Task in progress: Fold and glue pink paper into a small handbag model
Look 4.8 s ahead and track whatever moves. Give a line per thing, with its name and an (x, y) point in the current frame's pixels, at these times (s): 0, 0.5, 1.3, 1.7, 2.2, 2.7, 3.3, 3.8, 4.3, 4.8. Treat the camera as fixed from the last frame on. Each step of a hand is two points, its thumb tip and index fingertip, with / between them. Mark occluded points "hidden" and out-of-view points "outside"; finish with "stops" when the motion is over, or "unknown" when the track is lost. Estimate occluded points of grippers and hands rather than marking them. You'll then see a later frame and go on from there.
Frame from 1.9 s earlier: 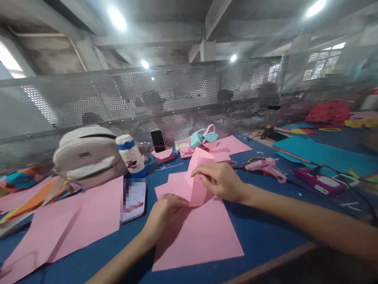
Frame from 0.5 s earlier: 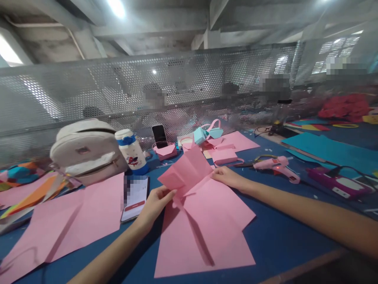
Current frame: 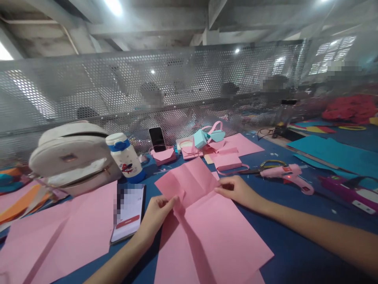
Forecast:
creased pink paper sheet: (204, 213) (204, 220) (201, 210) (198, 210) (204, 214) (200, 211) (199, 213) (198, 213) (197, 214) (197, 221)
left hand: (182, 194)/(172, 213) (181, 198)/(177, 216) (180, 198)/(177, 214) (181, 199)/(177, 213) (183, 205)/(179, 221) (178, 198)/(178, 214) (178, 199)/(176, 216) (176, 198)/(173, 215) (177, 198)/(175, 215) (182, 202)/(175, 221)
right hand: (214, 189)/(229, 193) (213, 202)/(219, 198) (215, 195)/(227, 199) (214, 192)/(220, 195) (212, 202)/(219, 204) (216, 198)/(220, 197) (212, 199)/(220, 201) (214, 202)/(224, 202) (215, 198)/(211, 200) (210, 201)/(206, 204)

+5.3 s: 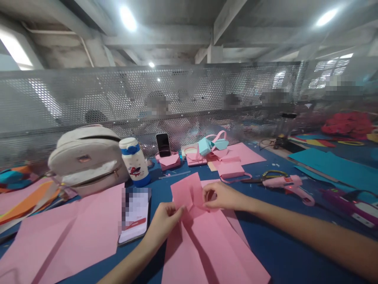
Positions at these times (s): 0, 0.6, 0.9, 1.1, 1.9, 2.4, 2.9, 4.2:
creased pink paper sheet: (203, 226) (196, 229) (190, 209) (202, 195) (205, 193) (208, 192) (207, 191) (213, 209)
left hand: (190, 206)/(179, 222) (192, 198)/(191, 192) (158, 175)/(160, 161) (165, 211)/(165, 187) (200, 212)/(204, 215) (202, 210)/(204, 206) (209, 227)/(220, 218) (197, 221)/(196, 223)
right hand: (207, 206)/(206, 203) (207, 218)/(201, 211) (212, 211)/(204, 202) (212, 205)/(208, 214) (207, 208)/(204, 210) (208, 210)/(210, 219) (207, 207)/(211, 214) unknown

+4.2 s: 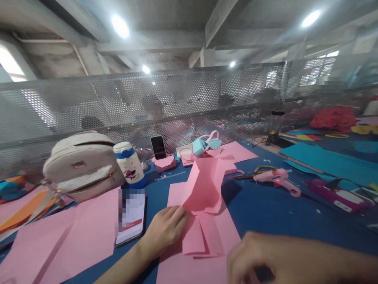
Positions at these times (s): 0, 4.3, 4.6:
creased pink paper sheet: (204, 205) (194, 199) (199, 196)

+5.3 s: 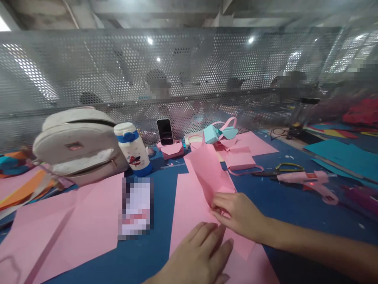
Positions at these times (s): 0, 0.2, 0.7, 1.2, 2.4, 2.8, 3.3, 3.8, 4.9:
creased pink paper sheet: (215, 192) (216, 190) (208, 190) (209, 188) (215, 193) (223, 194) stops
left hand: (231, 279)/(233, 240) (223, 263)/(220, 228) (219, 259)/(219, 225) (218, 258)/(216, 224) (216, 252)/(216, 226) (216, 248)/(217, 232) (215, 248)/(215, 230) (213, 249)/(215, 225) (223, 268)/(231, 246)
right hand: (212, 210)/(218, 215) (213, 210)/(218, 214) (207, 202)/(211, 208) (209, 206)/(212, 210) (213, 210)/(216, 218) (217, 214)/(226, 222) (217, 215)/(215, 217) (216, 215)/(221, 222) (228, 220)/(227, 228)

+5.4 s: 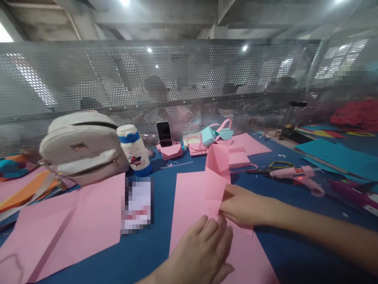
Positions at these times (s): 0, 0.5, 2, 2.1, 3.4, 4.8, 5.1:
creased pink paper sheet: (217, 192) (221, 199) (220, 201) (220, 201) (214, 195) (214, 195) (212, 188)
left hand: (237, 269)/(232, 226) (208, 239)/(212, 227) (214, 237)/(219, 220) (218, 239)/(221, 219) unknown
right hand: (222, 209)/(218, 216) (211, 209)/(209, 213) (245, 225)/(225, 217) (242, 224)/(223, 216) (240, 228)/(227, 208) (242, 210)/(223, 210) (244, 203)/(225, 208)

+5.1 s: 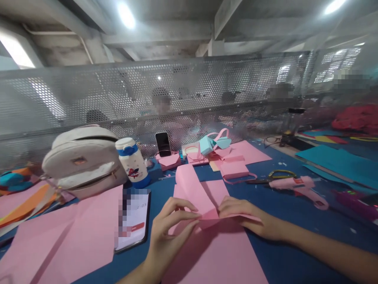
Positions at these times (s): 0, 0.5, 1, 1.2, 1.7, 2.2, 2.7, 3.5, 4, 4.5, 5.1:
creased pink paper sheet: (205, 204) (208, 205) (203, 204) (203, 203) (204, 205) (202, 205) (202, 204) (199, 215) (197, 212) (198, 206) (193, 202)
left hand: (195, 218)/(202, 219) (198, 224)/(205, 228) (201, 224)/(206, 228) (200, 224)/(205, 227) (199, 222)/(205, 225) (195, 225)/(199, 234) (197, 222)/(200, 227) (200, 243)/(200, 191) (174, 207)/(177, 182) (169, 198)/(169, 177) (164, 199)/(162, 208)
right hand: (235, 220)/(219, 225) (230, 216)/(223, 210) (213, 214)/(214, 219) (209, 220)/(212, 220) (208, 218)/(212, 223) (213, 212)/(215, 218) (213, 212)/(211, 215) (218, 215)/(212, 223) (229, 216)/(221, 224) (232, 217)/(223, 224) (271, 219)/(267, 219)

